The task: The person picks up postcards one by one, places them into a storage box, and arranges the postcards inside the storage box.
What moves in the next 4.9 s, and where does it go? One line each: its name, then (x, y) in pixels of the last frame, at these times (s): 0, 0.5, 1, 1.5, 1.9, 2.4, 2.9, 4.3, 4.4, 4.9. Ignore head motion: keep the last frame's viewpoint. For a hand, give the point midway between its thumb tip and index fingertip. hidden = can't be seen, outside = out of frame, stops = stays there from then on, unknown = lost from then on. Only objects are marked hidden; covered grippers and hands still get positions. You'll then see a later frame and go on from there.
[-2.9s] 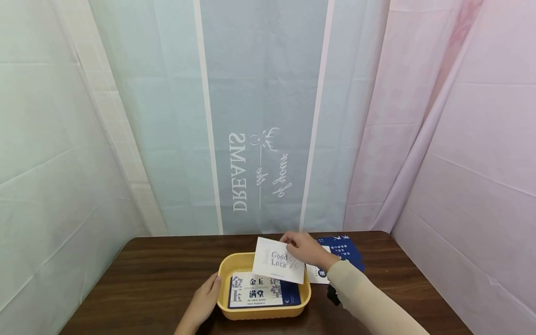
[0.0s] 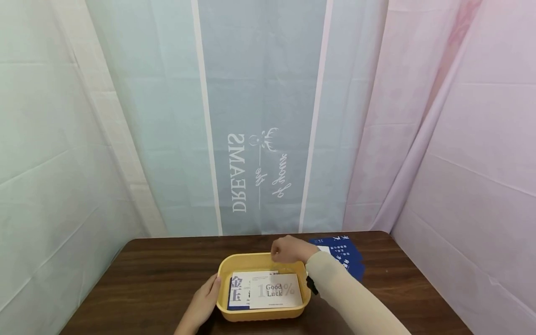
white postcard with four blue circles: (320, 267) (320, 267) (320, 267) (321, 265) (321, 266) (321, 263) (319, 256) (293, 240) (287, 243) (266, 266)
right hand: (276, 262) (299, 247) (318, 255) (328, 264) (330, 264) (330, 262) (330, 249) (301, 227) (294, 230) (268, 255)

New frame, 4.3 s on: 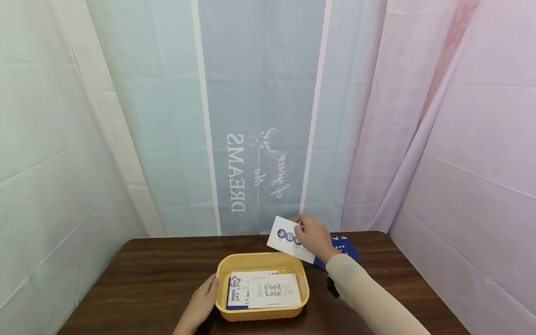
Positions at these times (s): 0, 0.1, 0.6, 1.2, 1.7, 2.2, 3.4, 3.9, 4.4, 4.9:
white postcard with four blue circles: (292, 240) (286, 243) (265, 265) (254, 285) (253, 288) stops
right hand: (300, 227) (293, 230) (266, 254) (258, 275) (254, 284) (256, 288) (259, 287) (263, 277) (282, 254) (308, 250)

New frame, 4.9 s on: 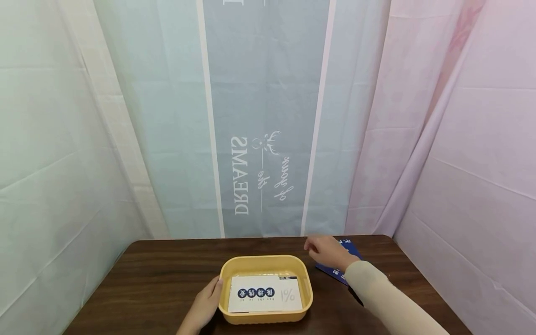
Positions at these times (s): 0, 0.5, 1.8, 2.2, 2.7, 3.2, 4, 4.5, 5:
blue postcard with two lines of text: (334, 271) (334, 271) (343, 269) (344, 269) (343, 270) (340, 263) (320, 250) (300, 249) (280, 261)
right hand: (312, 253) (338, 263) (345, 266) (345, 266) (346, 265) (349, 249) (325, 237) (304, 236) (282, 248)

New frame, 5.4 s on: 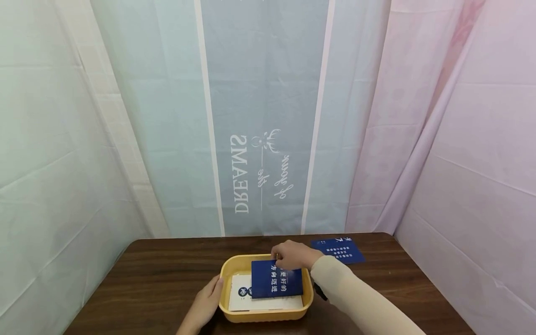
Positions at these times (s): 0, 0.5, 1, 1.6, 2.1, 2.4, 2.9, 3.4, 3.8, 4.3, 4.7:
blue postcard with two lines of text: (277, 279) (277, 283) (277, 285) (277, 288) stops
right hand: (278, 267) (281, 276) (283, 282) (284, 283) (284, 284) (283, 281) (290, 263) (319, 250) (340, 252) (339, 253) (340, 261)

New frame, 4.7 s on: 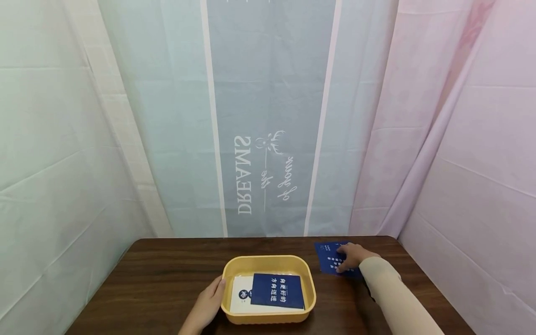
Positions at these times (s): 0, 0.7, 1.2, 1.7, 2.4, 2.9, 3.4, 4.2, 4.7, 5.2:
blue postcard with three lines of small text: (343, 263) (347, 273) (347, 274) (343, 261) (324, 251) (286, 259) (269, 277) (258, 289) stops
right hand: (344, 264) (346, 270) (344, 266) (345, 249) (328, 239) (290, 245) (272, 263) (260, 278) (260, 284) (260, 283)

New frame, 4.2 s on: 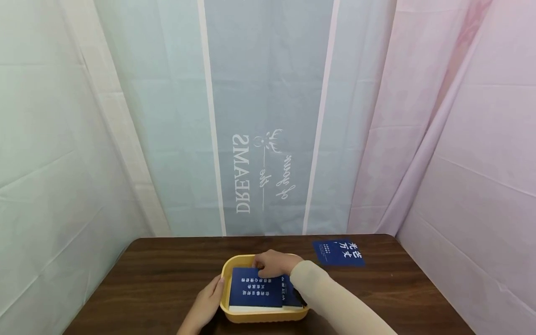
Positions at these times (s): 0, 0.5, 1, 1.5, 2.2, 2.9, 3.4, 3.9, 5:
blue postcard with four large characters: (339, 253) (339, 253) (339, 253) (339, 253) (339, 253) (339, 253) (336, 251) (335, 252) (339, 268)
right hand: (258, 277) (258, 282) (259, 282) (259, 281) (272, 252) (332, 249) (345, 250) (342, 258) (347, 254)

